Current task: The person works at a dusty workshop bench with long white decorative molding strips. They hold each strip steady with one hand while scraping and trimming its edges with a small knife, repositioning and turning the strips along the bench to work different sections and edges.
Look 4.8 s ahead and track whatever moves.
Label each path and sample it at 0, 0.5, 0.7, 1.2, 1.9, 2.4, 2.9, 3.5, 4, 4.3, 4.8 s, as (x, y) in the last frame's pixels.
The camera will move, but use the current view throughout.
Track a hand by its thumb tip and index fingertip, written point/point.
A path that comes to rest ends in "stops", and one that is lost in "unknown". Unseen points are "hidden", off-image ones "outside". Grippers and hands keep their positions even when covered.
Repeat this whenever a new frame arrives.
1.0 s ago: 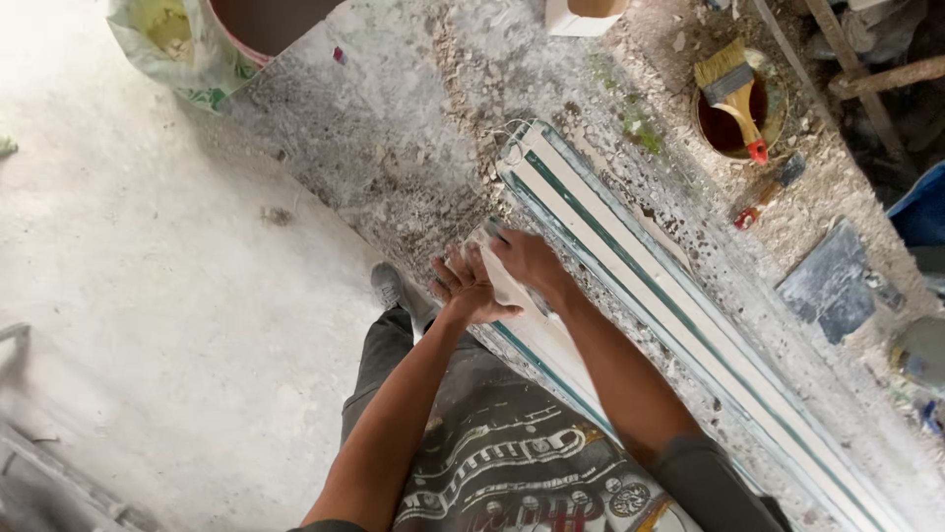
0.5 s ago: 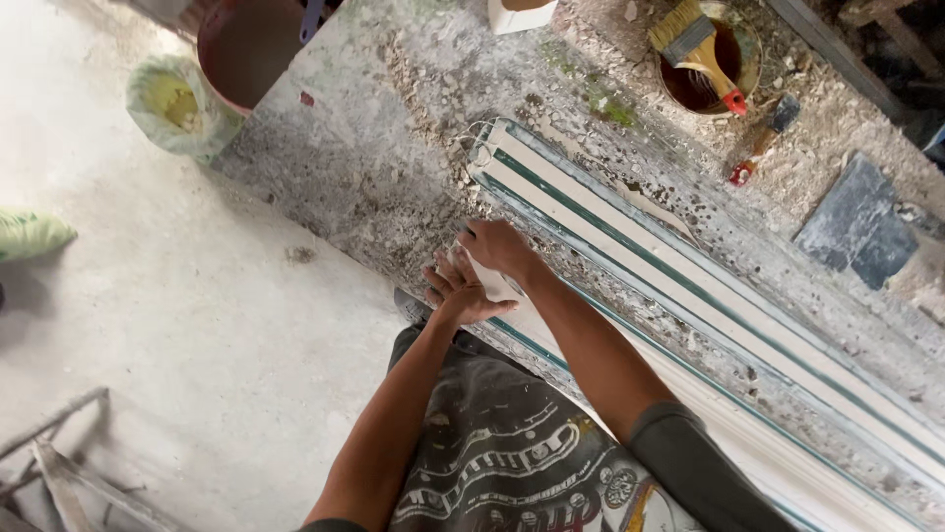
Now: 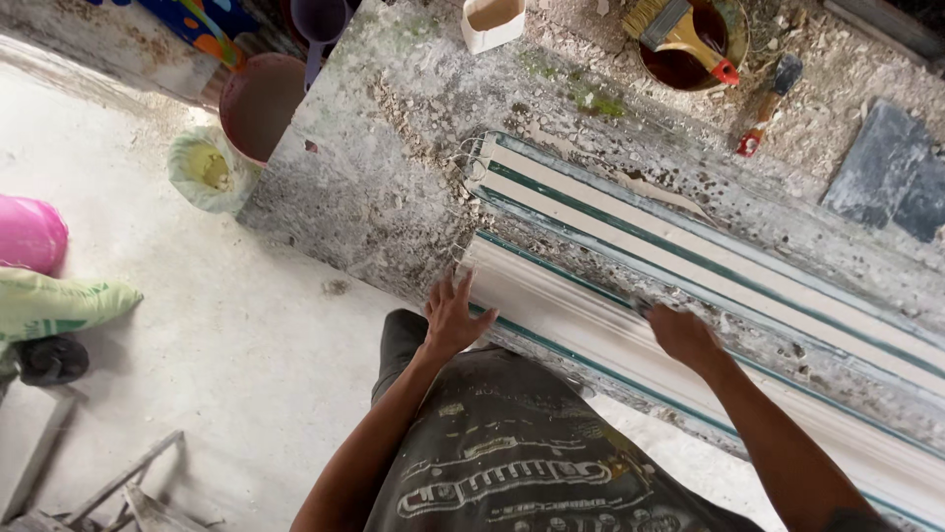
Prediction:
small metal knife: (644, 309) (348, 211) (290, 191) (346, 189) (301, 299) (504, 338) (439, 283) (458, 282) (448, 267) (545, 312) (703, 394)
left hand: (495, 312)/(470, 268) (315, 244)/(298, 225) (242, 194)/(240, 195) (270, 175)/(304, 186) (250, 189)/(284, 204) (214, 164)/(179, 133) (286, 159)/(276, 121) (305, 164)/(301, 132) (377, 205)/(383, 175) (399, 228)/(402, 201) (486, 269)/(492, 248)
right hand: (645, 319)/(649, 320) (346, 211)/(356, 210) (310, 206)/(300, 186) (346, 216)/(330, 184) (291, 283)/(296, 281) (539, 318)/(521, 321) (487, 279)/(470, 270) (498, 285)/(484, 280) (490, 261)/(485, 257) (591, 311)/(580, 305) (742, 391)/(714, 382)

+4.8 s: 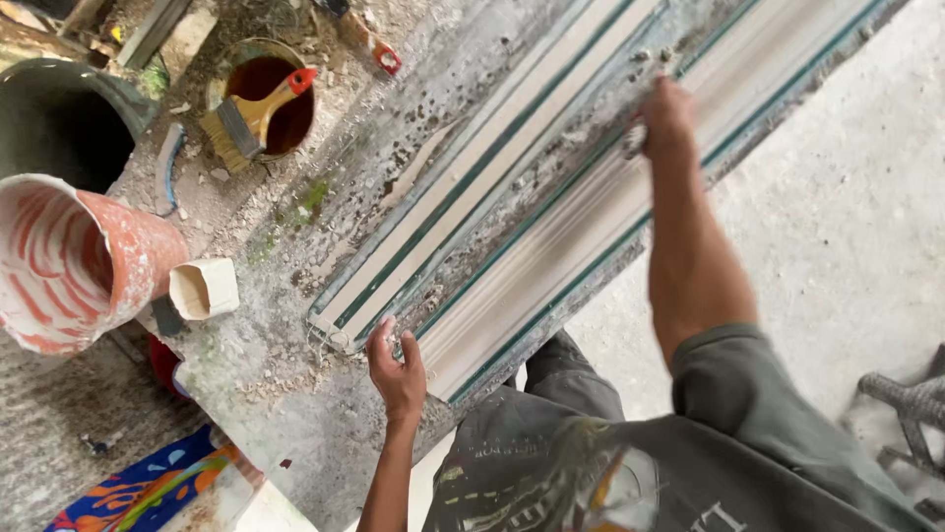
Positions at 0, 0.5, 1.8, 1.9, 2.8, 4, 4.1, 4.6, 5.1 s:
small metal knife: (644, 121) (497, 259) (662, 91) (714, 41) outside outside outside outside outside
left hand: (406, 335)/(391, 319) (419, 318)/(406, 301) (628, 205)/(595, 152) (649, 190)/(614, 137) (773, 71)/(740, 13) outside outside outside outside
right hand: (655, 76)/(634, 105) (508, 214)/(504, 221) (677, 41)/(659, 61) outside/(706, 8) outside outside outside outside outside

